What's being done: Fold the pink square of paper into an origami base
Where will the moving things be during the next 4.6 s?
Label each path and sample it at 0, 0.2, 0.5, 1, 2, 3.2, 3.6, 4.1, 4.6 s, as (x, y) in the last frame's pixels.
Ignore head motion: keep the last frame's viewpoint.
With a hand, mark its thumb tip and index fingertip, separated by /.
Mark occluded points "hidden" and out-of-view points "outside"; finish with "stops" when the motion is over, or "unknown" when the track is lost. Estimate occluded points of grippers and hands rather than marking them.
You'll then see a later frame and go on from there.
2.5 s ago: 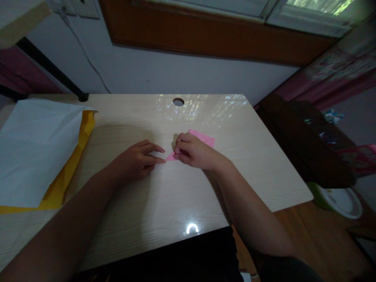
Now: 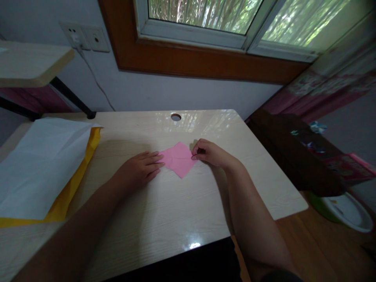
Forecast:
pink folded paper: (178, 159) (177, 158) (175, 155) (167, 163) (171, 148) (176, 143) (186, 134) (157, 154) (162, 157)
left hand: (158, 171)/(165, 165) (154, 165)/(159, 161) (151, 159)/(154, 157) (156, 164)/(154, 149) (150, 155)/(147, 142) (145, 148)/(144, 151) (139, 145)/(137, 136) (140, 146)/(141, 142) (159, 171)/(163, 154)
right hand: (192, 158)/(194, 156) (193, 155)/(195, 154) (192, 153)/(194, 151) (182, 159)/(185, 158) (182, 146)/(187, 136) (188, 140)/(194, 132) (197, 136)/(203, 129) (163, 178)/(157, 162) (177, 158)/(166, 148)

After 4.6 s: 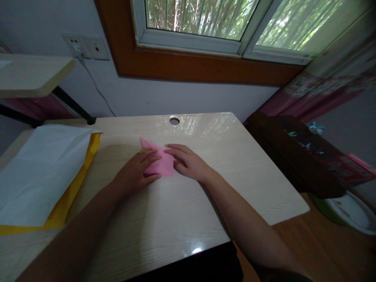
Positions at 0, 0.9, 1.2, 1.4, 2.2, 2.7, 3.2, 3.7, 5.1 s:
left hand: (158, 175)/(162, 158) (151, 169)/(160, 165) (150, 166)/(154, 160) (151, 166)/(154, 158) (154, 172)/(162, 166) (161, 182)/(168, 179) (162, 184)/(172, 183) (161, 183)/(167, 179) (158, 182)/(163, 182)
right hand: (176, 162)/(165, 152) (177, 163)/(168, 160) (176, 164)/(168, 161) (179, 156)/(169, 155) (172, 167)/(170, 167) (173, 162)/(172, 156) (171, 161)/(172, 158) (173, 159)/(172, 155) (171, 174)/(170, 174)

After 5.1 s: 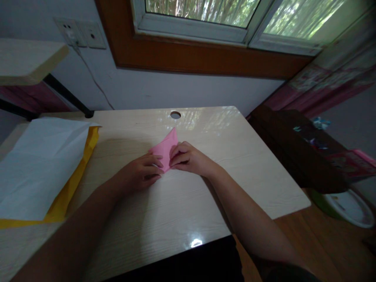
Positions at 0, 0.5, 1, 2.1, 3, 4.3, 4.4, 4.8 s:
left hand: (158, 176)/(163, 177) (161, 173)/(162, 172) (159, 167)/(161, 164) (158, 164)/(160, 155) (158, 169)/(162, 170) (162, 175)/(169, 174) stops
right hand: (172, 169)/(171, 169) (170, 165)/(170, 165) (171, 161)/(171, 162) (175, 151)/(174, 147) (174, 158)/(173, 158) (172, 152)/(177, 154) (173, 152)/(174, 150) (173, 161)/(172, 160)

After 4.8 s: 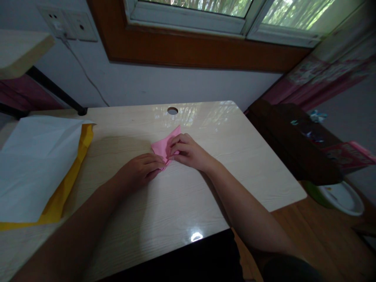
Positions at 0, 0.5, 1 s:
left hand: (160, 170)/(166, 169) (158, 168)/(162, 168) (158, 167)/(160, 163)
right hand: (171, 158)/(170, 157) (172, 165)/(174, 164) (174, 157)/(172, 157)

